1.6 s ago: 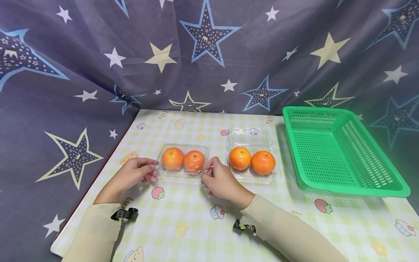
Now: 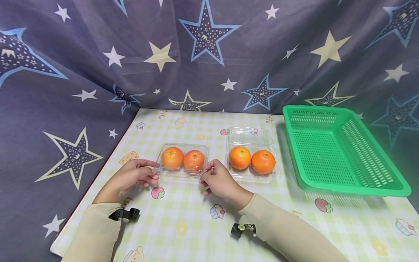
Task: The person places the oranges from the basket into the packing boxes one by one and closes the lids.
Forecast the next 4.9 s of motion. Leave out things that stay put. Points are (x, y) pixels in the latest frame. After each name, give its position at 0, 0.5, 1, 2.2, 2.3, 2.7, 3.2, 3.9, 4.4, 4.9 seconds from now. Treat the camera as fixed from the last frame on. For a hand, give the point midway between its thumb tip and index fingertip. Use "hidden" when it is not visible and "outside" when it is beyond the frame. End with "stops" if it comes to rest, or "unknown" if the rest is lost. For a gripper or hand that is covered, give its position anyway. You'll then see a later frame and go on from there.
left hand: (152, 168) (152, 168) (153, 168) (152, 169) (152, 168) (152, 168) (148, 168) (144, 162) (153, 151) (164, 144)
right hand: (198, 172) (198, 173) (198, 172) (199, 173) (199, 173) (199, 173) (193, 172) (195, 176) (200, 170) (212, 156)

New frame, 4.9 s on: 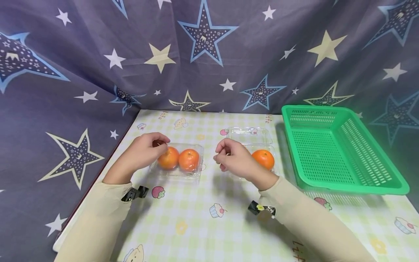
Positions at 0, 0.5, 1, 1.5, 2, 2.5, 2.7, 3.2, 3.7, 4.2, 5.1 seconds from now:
left hand: (164, 144) (182, 137) (195, 132) (211, 125) (224, 133) (226, 138) (225, 138) (222, 138) (221, 136) (222, 134) (219, 131)
right hand: (211, 155) (224, 147) (239, 142) (246, 138) (252, 138) (255, 138) (254, 139) (254, 139) (257, 137) (258, 136) (263, 129)

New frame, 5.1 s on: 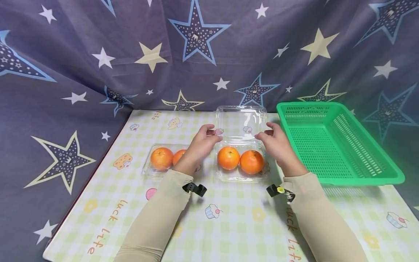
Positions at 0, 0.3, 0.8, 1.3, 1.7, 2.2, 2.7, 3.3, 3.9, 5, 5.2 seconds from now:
clear plastic clamshell box with two oranges: (241, 151) (241, 152) (240, 152) (240, 153) (241, 155) (241, 156) (241, 158) (241, 160) stops
left hand: (213, 131) (212, 129) (212, 126) (213, 126) (212, 130) (212, 135) (211, 139) (210, 144) (210, 149) (209, 156) (209, 156)
right hand: (257, 128) (258, 127) (260, 125) (262, 125) (267, 125) (269, 131) (267, 137) (266, 143) (263, 149) (264, 159) (262, 161)

